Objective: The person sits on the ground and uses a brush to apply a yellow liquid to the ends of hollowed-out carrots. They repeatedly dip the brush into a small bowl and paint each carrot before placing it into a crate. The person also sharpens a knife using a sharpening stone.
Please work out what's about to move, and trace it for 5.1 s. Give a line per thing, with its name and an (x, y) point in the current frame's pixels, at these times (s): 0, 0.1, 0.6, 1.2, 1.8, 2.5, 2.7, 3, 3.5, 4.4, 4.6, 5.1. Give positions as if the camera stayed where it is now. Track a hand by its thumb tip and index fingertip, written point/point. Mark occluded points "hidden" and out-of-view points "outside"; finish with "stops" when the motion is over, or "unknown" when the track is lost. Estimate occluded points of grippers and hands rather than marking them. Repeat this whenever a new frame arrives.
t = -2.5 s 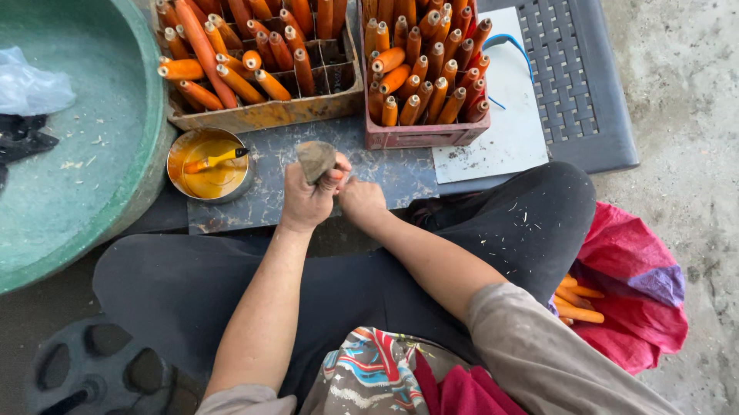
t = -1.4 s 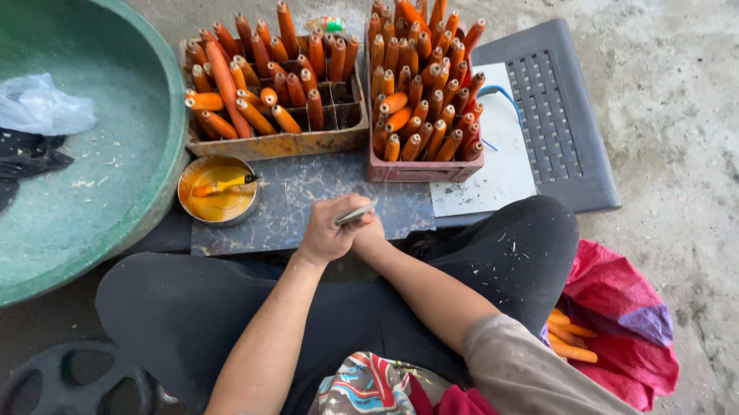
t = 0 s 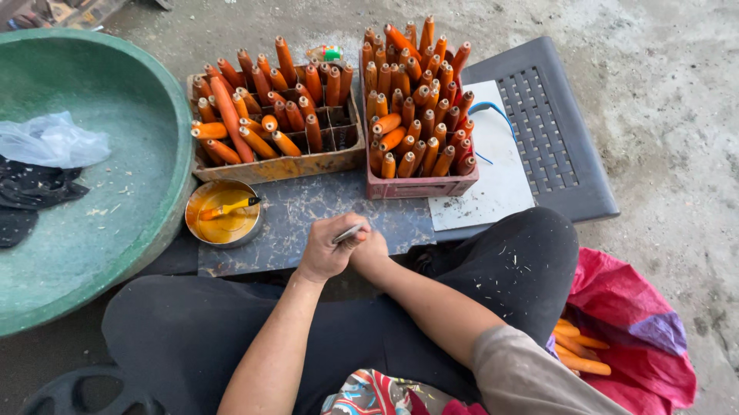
long knife with pale curved handle: (346, 234) (340, 230) (326, 220) (328, 216) (224, 195) (207, 217) (209, 217) (208, 217) (224, 199) (202, 215) (199, 210) (208, 208)
small pink sandpaper piece: hidden hidden hidden hidden (330, 231) (317, 232) (330, 227) (327, 224) (330, 221) (330, 224) (324, 219) (331, 211)
left hand: (364, 236)/(364, 226) (360, 232)/(362, 226) (342, 230)/(351, 224) (344, 227)/(352, 221) (248, 196)/(269, 194) (195, 202)/(225, 201) (191, 204)/(220, 203) (187, 207)/(217, 206) (236, 201)/(262, 198) (166, 224)/(213, 200) (166, 227)/(210, 205) (206, 214)/(228, 205)
right hand: (350, 249)/(350, 243) (350, 247)/(350, 242) (351, 246)/(351, 242) (346, 246)/(348, 244) (351, 248)/(326, 221) (341, 254)/(323, 220) (347, 250)/(330, 217) (347, 251)/(330, 218) (344, 250)/(325, 220) (340, 242)/(324, 211) (345, 246)/(330, 215) (345, 239)/(338, 204)

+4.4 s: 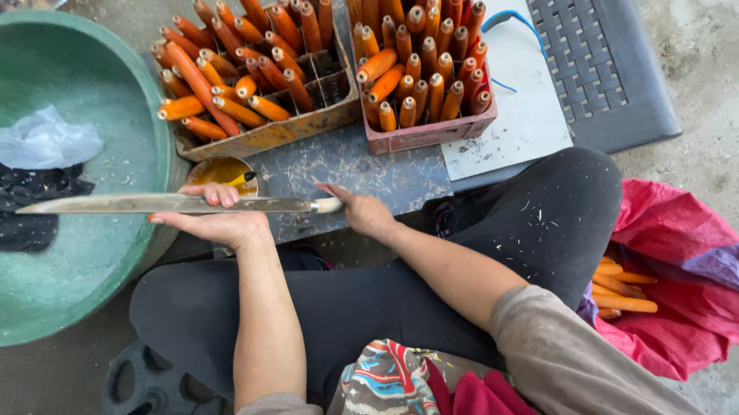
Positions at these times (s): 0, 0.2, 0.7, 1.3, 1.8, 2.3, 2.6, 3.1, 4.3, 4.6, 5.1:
long knife with pale curved handle: (182, 204) (179, 200) (182, 199) (188, 202) (186, 199) (186, 203) (189, 206) (189, 206) (205, 197) (195, 199) (202, 215)
small pink sandpaper piece: (327, 189) (321, 184) (327, 175) (343, 176) (332, 162) (321, 170) (322, 173) (339, 170) (319, 173) (331, 171) (344, 171)
left hand: (146, 220)/(191, 186) (147, 222)/(189, 192) (179, 207)/(204, 191) (190, 201)/(206, 189) (189, 207)/(212, 192) (189, 208)/(208, 182) (191, 209)/(213, 182) (189, 208)/(217, 189) (212, 195)/(234, 168) (220, 195)/(249, 184) (220, 192)/(244, 196)
right hand: (341, 207)/(318, 176) (347, 210)/(326, 179) (346, 202)/(333, 166) (348, 200)/(339, 164) (348, 197)/(336, 163) (346, 194)/(331, 163) (345, 197)/(331, 162) (346, 199)/(333, 161) (337, 199)/(331, 167) (343, 199)/(332, 163) (345, 197)/(334, 159)

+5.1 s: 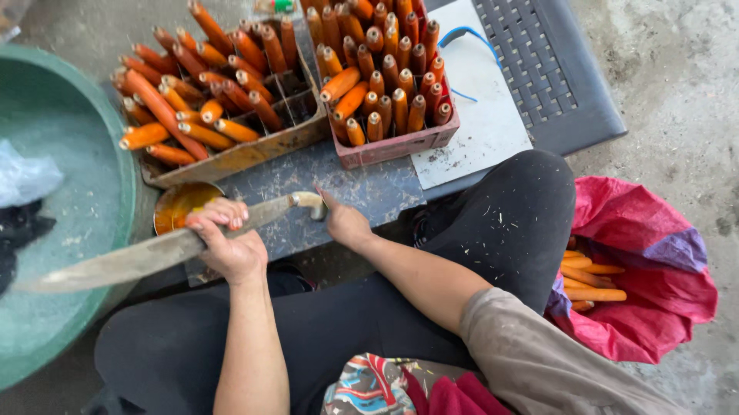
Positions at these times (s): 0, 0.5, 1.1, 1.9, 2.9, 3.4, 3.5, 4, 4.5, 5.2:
long knife with pale curved handle: (173, 247) (173, 247) (193, 258) (191, 262) (168, 247) (180, 258) (182, 258) (205, 271) (205, 264) (211, 268)
small pink sandpaper piece: (321, 191) (292, 186) (296, 187) (312, 194) (292, 191) (317, 198) (307, 192) (307, 198) (295, 191) (302, 198)
left hand: (191, 223)/(217, 224) (199, 225)/(227, 226) (233, 223)/(243, 227) (213, 228)/(237, 231) (204, 222)/(232, 220) (201, 220)/(226, 226) (218, 221)/(230, 229) (250, 224)/(244, 228) stops

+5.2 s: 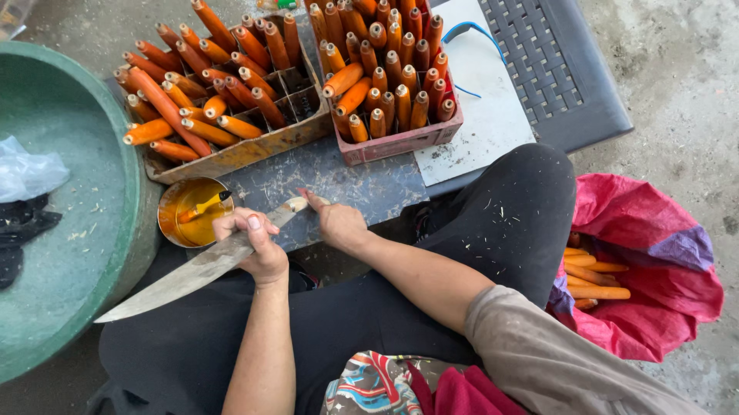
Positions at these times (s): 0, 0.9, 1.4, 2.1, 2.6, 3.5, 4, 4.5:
long knife with pale curved handle: (210, 264) (211, 250) (198, 249) (198, 251) (200, 248) (200, 244) (204, 238) (207, 247)
small pink sandpaper piece: (303, 194) (294, 195) (297, 200) (290, 203) (295, 203) (291, 203) (303, 196) (324, 202)
left hand: (254, 218)/(247, 224) (254, 217)/(237, 214) (248, 210)/(235, 213) (246, 212)/(236, 215) (250, 209)/(239, 211) (248, 211)/(237, 213) (265, 211)/(240, 206) (258, 214)/(243, 205)
right hand: (323, 224)/(306, 186) (322, 226)/(305, 191) (323, 223)/(298, 188) (313, 226)/(290, 187) (311, 219)/(287, 188) (308, 223)/(284, 188) (332, 217)/(311, 187) (338, 214)/(319, 191)

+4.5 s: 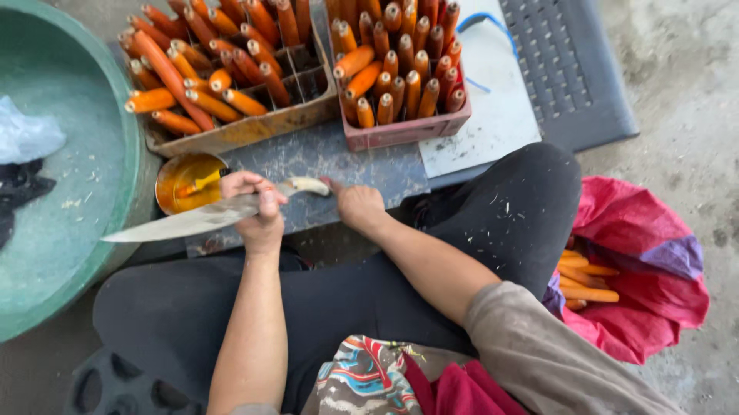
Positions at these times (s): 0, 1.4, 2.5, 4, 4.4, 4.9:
long knife with pale curved handle: (211, 216) (72, 152) (56, 183) (143, 103) (155, 103) (139, 97)
small pink sandpaper piece: (328, 183) (241, 208) (280, 198) (288, 188) (271, 168) (266, 197)
left hand: (267, 187)/(250, 176) (163, 163)/(184, 162) (162, 179)/(183, 172) (205, 175)/(230, 177) (206, 177)/(233, 179) (185, 172)/(216, 173)
right hand: (341, 197)/(323, 172) (266, 238)/(251, 205) (291, 224)/(285, 196) (295, 193)/(291, 164) (290, 201)/(282, 164) (288, 215)/(274, 189)

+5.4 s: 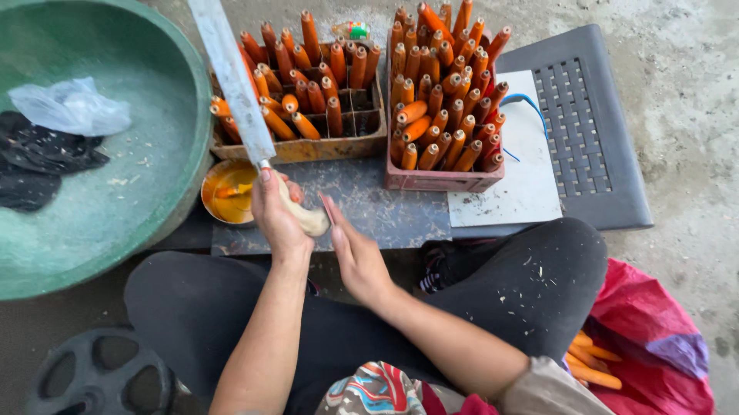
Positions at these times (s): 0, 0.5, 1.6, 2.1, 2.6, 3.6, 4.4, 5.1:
long knife with pale curved handle: (242, 101) (203, 115) (170, 152) (185, 154) (187, 163) (198, 142) (193, 140) (169, 139)
small pink sandpaper piece: (328, 207) (309, 188) (309, 200) (312, 216) (320, 188) (333, 196) (309, 184) (310, 190)
left hand: (261, 173)/(279, 179) (261, 174)/(262, 178) (272, 195)/(273, 200) (277, 197)/(281, 203) (289, 206)/(285, 211) (280, 200)/(283, 196) (270, 198)/(271, 198) (274, 210)/(272, 208)
right hand: (333, 223)/(329, 192) (323, 227)/(320, 194) (323, 230)/(317, 197) (327, 222)/(323, 187) (330, 216)/(323, 189) (339, 215)/(336, 184) (324, 216)/(320, 189) (319, 215)/(315, 185)

